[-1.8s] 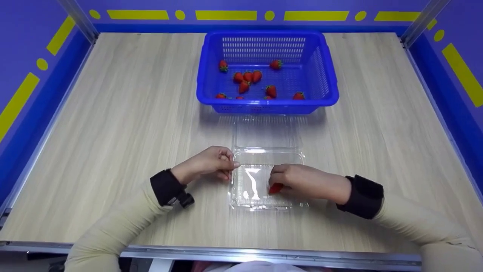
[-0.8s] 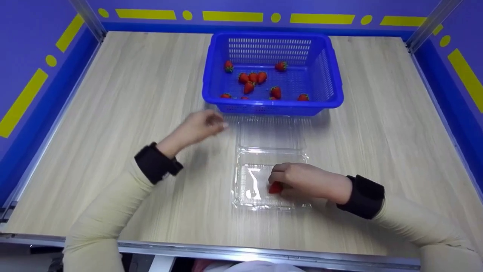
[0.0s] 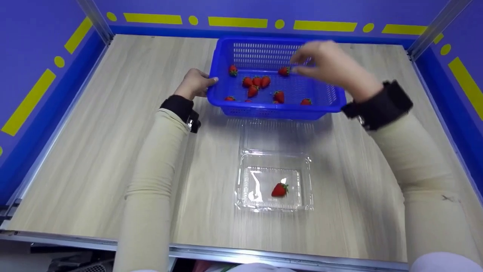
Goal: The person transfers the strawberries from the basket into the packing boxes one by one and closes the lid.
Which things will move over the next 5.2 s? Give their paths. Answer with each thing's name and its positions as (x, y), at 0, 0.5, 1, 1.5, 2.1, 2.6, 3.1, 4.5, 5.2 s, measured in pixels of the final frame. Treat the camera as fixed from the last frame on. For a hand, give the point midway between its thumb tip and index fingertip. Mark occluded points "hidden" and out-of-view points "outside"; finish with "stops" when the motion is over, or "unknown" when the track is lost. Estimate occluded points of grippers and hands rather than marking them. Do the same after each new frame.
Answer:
red strawberry: (284, 72) (284, 72) (284, 72) (284, 71) (283, 76) (283, 78) hidden (307, 135) (292, 170)
left hand: (217, 84) (219, 87) (219, 86) (219, 85) (219, 86) (219, 86) (219, 88) (232, 135) (241, 169)
right hand: (295, 72) (297, 56) (286, 74) (291, 78) (288, 81) (285, 81) unknown

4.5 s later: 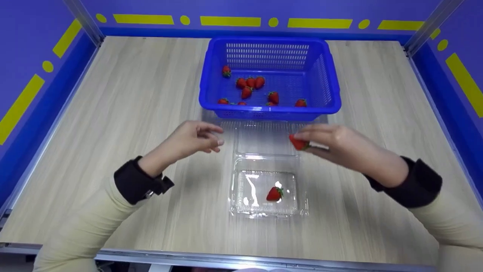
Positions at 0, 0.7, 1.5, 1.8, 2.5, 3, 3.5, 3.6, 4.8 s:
red strawberry: (299, 141) (285, 177) (278, 186) (278, 187) (279, 185) stops
left hand: (225, 140) (236, 174) (238, 176) (237, 176) (237, 175) (230, 166) (215, 98) (213, 84) (208, 79)
right hand: (302, 148) (288, 180) (285, 186) (284, 188) (284, 187) (288, 181) (314, 96) (315, 77) (270, 54)

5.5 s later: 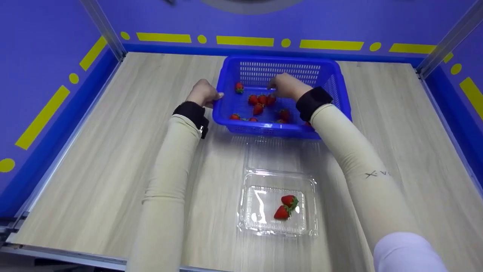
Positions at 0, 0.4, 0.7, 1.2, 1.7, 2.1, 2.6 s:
red strawberry: (271, 100) (271, 100) (271, 100) (271, 103) (274, 103) (277, 94) (287, 71)
left hand: (223, 100) (223, 99) (222, 99) (221, 99) (223, 100) (223, 99) (223, 76)
right hand: (273, 95) (274, 99) (275, 101) (277, 104) (279, 105) (282, 98) (290, 76)

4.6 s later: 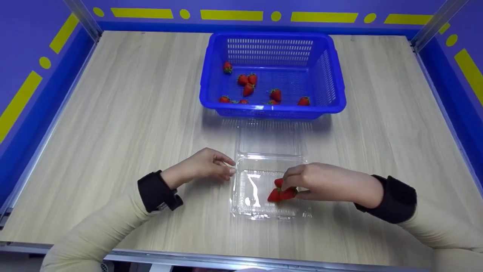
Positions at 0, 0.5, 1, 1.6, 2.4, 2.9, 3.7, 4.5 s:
left hand: (237, 172) (239, 177) (240, 177) (239, 178) (240, 176) (240, 176) (211, 131) (204, 66)
right hand: (292, 197) (296, 206) (294, 204) (293, 206) (291, 198) (291, 198) (295, 163) (288, 25)

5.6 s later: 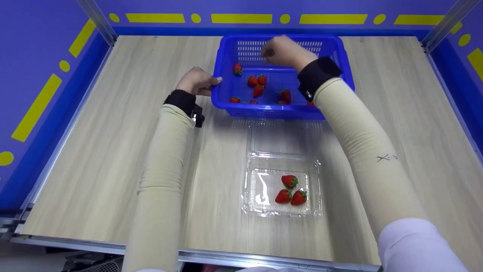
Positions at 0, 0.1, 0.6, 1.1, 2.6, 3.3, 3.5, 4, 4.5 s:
red strawberry: (262, 80) (262, 80) (262, 80) (261, 80) (278, 67) (287, 74) (288, 96) (299, 150) (302, 177)

